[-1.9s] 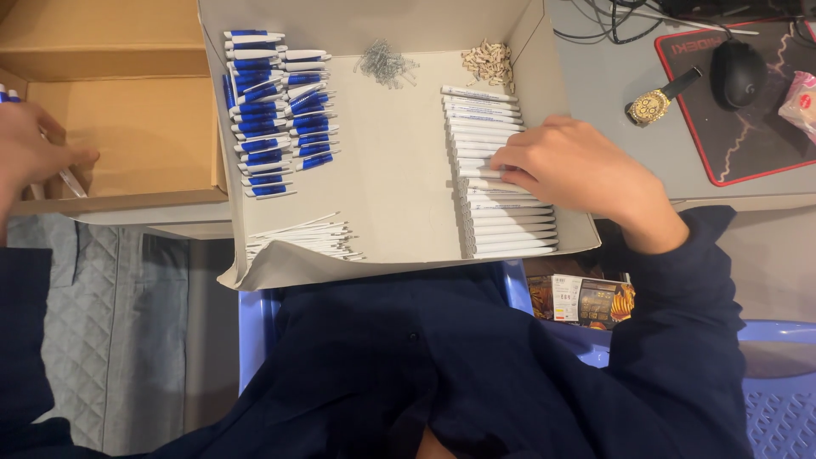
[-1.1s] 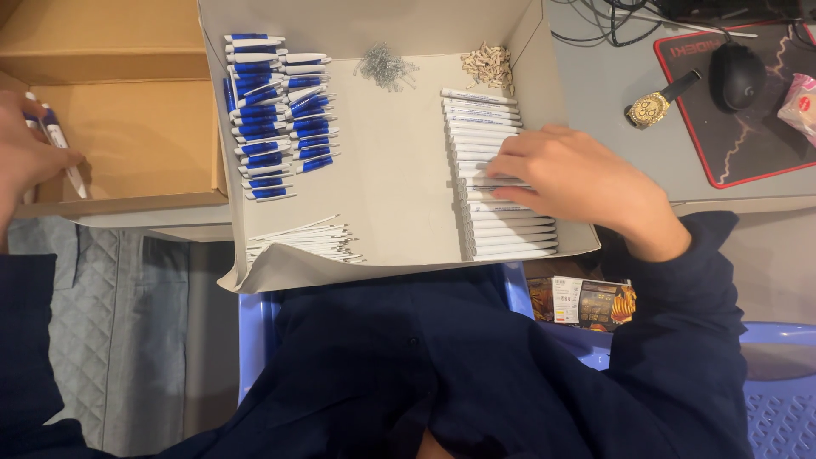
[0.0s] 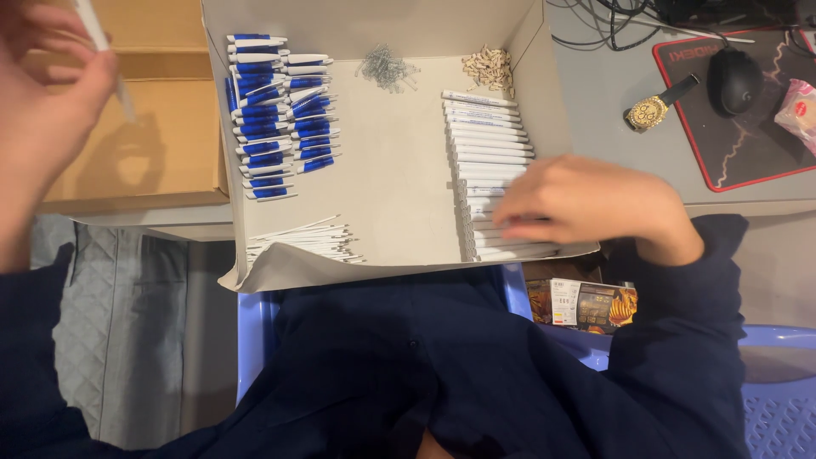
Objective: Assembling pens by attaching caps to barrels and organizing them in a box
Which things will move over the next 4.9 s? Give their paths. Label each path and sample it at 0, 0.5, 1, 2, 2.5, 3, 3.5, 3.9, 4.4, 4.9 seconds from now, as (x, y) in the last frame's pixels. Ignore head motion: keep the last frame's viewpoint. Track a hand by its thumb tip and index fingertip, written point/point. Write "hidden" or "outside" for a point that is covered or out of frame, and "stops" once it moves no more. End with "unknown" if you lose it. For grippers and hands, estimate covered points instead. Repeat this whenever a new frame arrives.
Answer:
white pen barrel: (112, 66) (292, 91) (421, 151) (432, 182) (432, 183) (435, 184) stops
blue and white pen cap: (97, 65) (198, 21) (353, 130) (378, 188) stops
left hand: (104, 52)/(77, 29) (295, 102)/(228, 28) (406, 155)/(420, 146) (372, 198)/(385, 185) (370, 198)/(384, 187) (370, 197)/(387, 191) (374, 203)/(385, 183) (370, 199)/(384, 185) stops
right hand: (503, 239)/(503, 230) (483, 166)/(478, 154) (459, 174)/(455, 164) (486, 165)/(496, 195) (484, 168)/(494, 194) (484, 169)/(487, 192) (483, 169)/(491, 194) (482, 170)/(483, 193) (483, 177)/(480, 187) (482, 180)/(474, 181)

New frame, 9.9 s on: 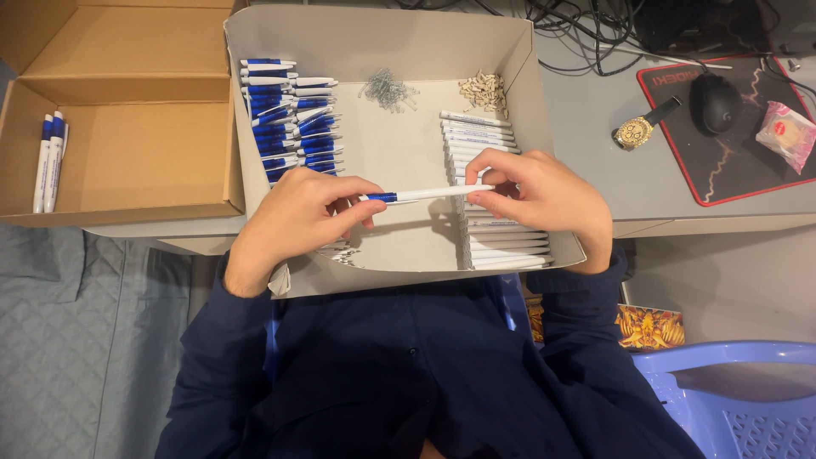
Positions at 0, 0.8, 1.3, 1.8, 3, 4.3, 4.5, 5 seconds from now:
left hand: (371, 204)/(382, 203) (372, 205)/(383, 211) (381, 221)/(390, 186) (378, 214)/(388, 200) (371, 205)/(383, 210) (371, 200)/(376, 224) (387, 220)/(390, 184) (380, 213)/(391, 190)
right hand: (477, 196)/(471, 187) (478, 198)/(472, 185) (481, 180)/(474, 192) (482, 177)/(488, 205) (481, 193)/(471, 191) (480, 197)/(474, 186) (481, 191)/(473, 187) (482, 175)/(483, 201)

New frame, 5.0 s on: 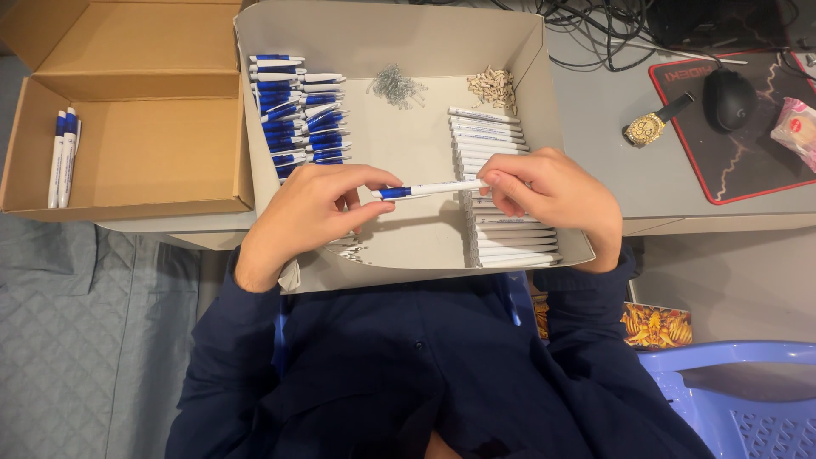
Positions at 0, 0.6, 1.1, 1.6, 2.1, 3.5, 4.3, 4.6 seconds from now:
blue and white pen cap: (394, 193) (392, 193) (395, 193) (395, 192) (397, 193) (394, 188) (398, 184) (385, 168)
left hand: (389, 209)/(400, 185) (385, 201)/(398, 191) (381, 197)/(396, 197) (382, 194)/(403, 184) (378, 192)/(395, 197) (383, 197)/(396, 188) (376, 188)/(385, 204) (370, 172)/(381, 163)
right hand: (491, 171)/(492, 197) (492, 179)/(484, 191) (490, 187)/(479, 184) (488, 192)/(480, 182) (490, 189)/(480, 179) (493, 177)/(484, 191) (491, 184)/(478, 178) (495, 181)/(479, 173)

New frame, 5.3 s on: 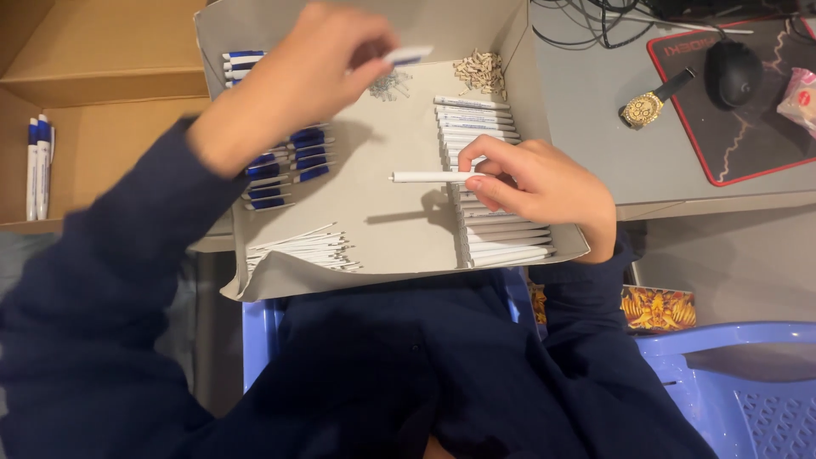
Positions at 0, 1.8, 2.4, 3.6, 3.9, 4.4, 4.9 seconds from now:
white pen barrel: (437, 177) (433, 189) (435, 190) (440, 189) (459, 194) (461, 204) (470, 192)
blue and white pen cap: (405, 56) (304, 51) hidden hidden hidden hidden hidden
thin white ink refill: hidden hidden hidden hidden hidden (425, 207) (410, 194)
left hand: (392, 65)/(389, 66) (252, 52)/(260, 54) (223, 77)/(221, 92) (396, 202)/(380, 204) (399, 204)/(401, 202) (410, 206)/(429, 191) (371, 202)/(380, 193)
right hand: (473, 181)/(469, 176) (468, 189)/(461, 184) (468, 190)/(464, 186) (469, 190)/(465, 186) (464, 203)/(461, 188) (468, 208)/(451, 198) (473, 193)/(432, 188)

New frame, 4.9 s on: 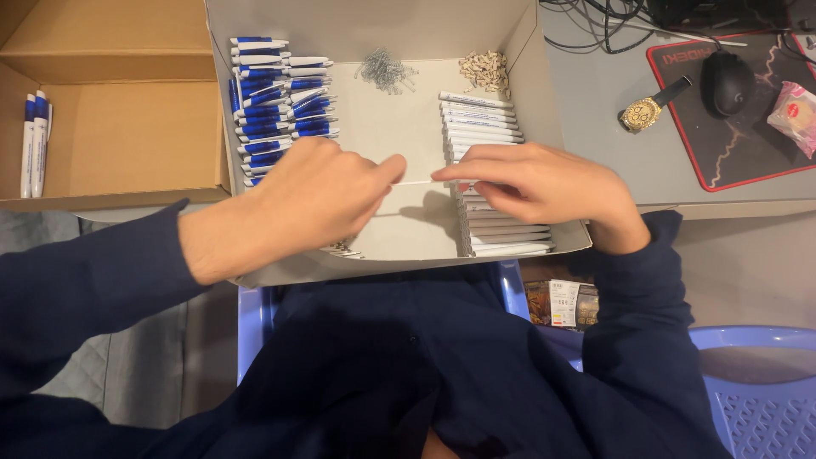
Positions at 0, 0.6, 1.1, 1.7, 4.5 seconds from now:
white pen barrel: (474, 182) (486, 164) (438, 63) (393, 50) hidden
thin white ink refill: (414, 182) (390, 177) (331, 219) hidden hidden
left hand: (374, 189)/(384, 181) (336, 173)/(328, 178) (266, 185)/(275, 200) (265, 194)/(272, 211) (80, 136)/(45, 135)
right hand: (477, 184)/(436, 177) (473, 167)/(445, 165) (440, 68)/(416, 65) (403, 50)/(382, 47) (502, 253)/(492, 242)

